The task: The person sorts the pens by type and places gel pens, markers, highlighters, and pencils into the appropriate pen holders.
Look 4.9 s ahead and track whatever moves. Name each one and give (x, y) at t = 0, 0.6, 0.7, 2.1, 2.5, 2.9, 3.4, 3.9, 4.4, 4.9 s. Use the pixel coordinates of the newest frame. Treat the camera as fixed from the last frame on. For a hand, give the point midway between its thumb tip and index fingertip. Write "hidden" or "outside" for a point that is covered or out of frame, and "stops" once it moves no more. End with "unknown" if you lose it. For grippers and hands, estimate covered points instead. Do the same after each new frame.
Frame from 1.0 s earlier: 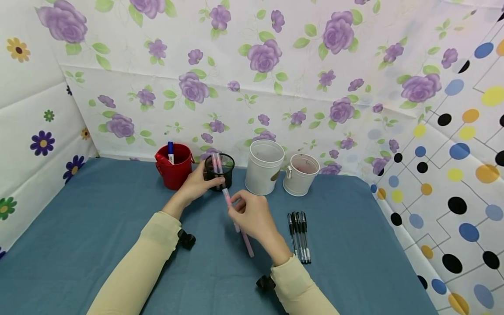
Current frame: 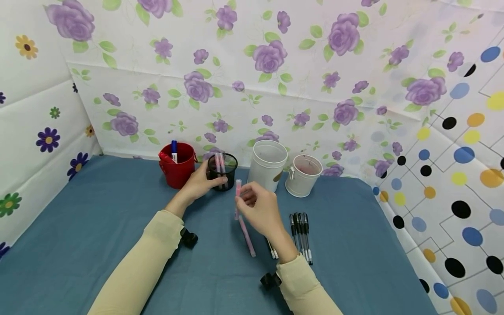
pink highlighter: (237, 199) (239, 194) (238, 188) (225, 158) (224, 164) (223, 165) (222, 164) (221, 166) stops
right hand: (235, 195) (236, 190) (235, 185) (223, 152) (222, 159) (223, 160) (222, 160) (220, 162) (228, 175) (235, 200)

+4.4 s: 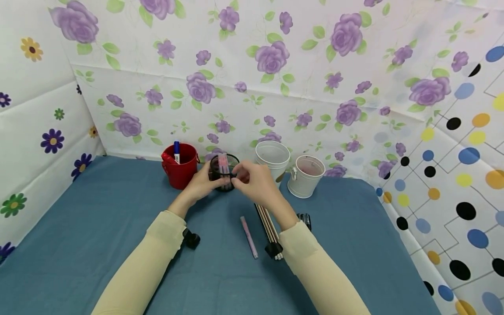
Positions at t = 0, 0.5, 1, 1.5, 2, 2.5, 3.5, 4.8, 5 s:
pink highlighter: (249, 237) (249, 237) (249, 237) (249, 237) (249, 237) (250, 237) (247, 239) (244, 224) (244, 221)
right hand: (231, 176) (237, 200) (241, 212) (241, 217) (243, 222) (245, 229) (242, 236) (241, 222) (240, 219)

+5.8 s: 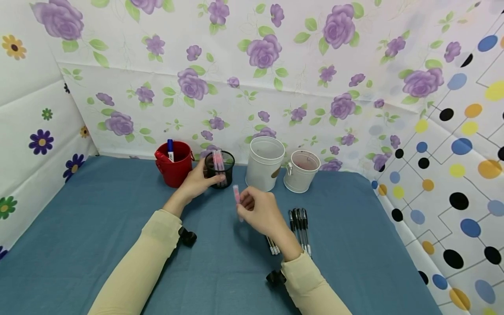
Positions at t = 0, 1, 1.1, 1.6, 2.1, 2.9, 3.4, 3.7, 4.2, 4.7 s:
pink highlighter: (239, 203) (235, 178) (234, 173) (228, 152) (222, 148) (219, 159) (218, 162) (219, 161) (222, 165) (222, 165)
right hand: (237, 203) (233, 176) (232, 170) (227, 150) (220, 145) (218, 156) (219, 159) (218, 158) (229, 158) (254, 166)

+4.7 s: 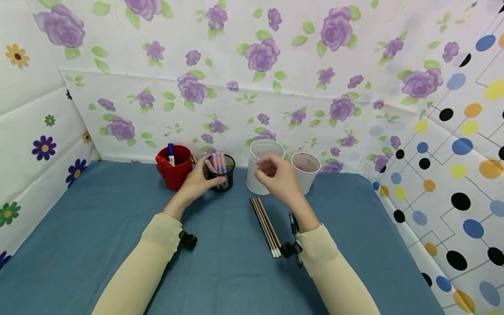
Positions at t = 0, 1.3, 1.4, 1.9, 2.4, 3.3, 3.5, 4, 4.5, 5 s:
left hand: (215, 165) (215, 157) (216, 155) (236, 155) (252, 157) (258, 160) stops
right hand: (254, 168) (279, 183) (280, 183) (283, 184) (286, 183) (284, 185) (284, 185) (281, 189) (265, 207) (262, 221)

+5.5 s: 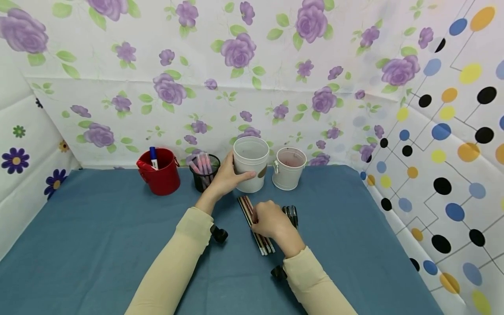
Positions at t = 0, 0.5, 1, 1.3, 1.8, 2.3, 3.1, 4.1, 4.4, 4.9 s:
black pencil: (250, 226) (248, 227) (247, 227) (247, 228) (243, 231) (252, 225) (259, 186) (275, 158) (275, 136) (260, 115)
right hand: (251, 224) (249, 227) (246, 229) (245, 229) (245, 235) (255, 231) (257, 195) (267, 171) (266, 149) (254, 128)

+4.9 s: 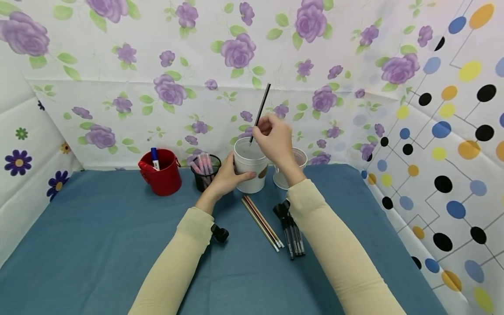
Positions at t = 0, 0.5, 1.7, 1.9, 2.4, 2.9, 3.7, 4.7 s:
black pencil: (260, 115) (253, 124) (249, 131) (247, 132) (250, 140) (252, 148) stops
right hand: (254, 128) (249, 138) (248, 146) (248, 146) (248, 146) (251, 143) (255, 173) (249, 198)

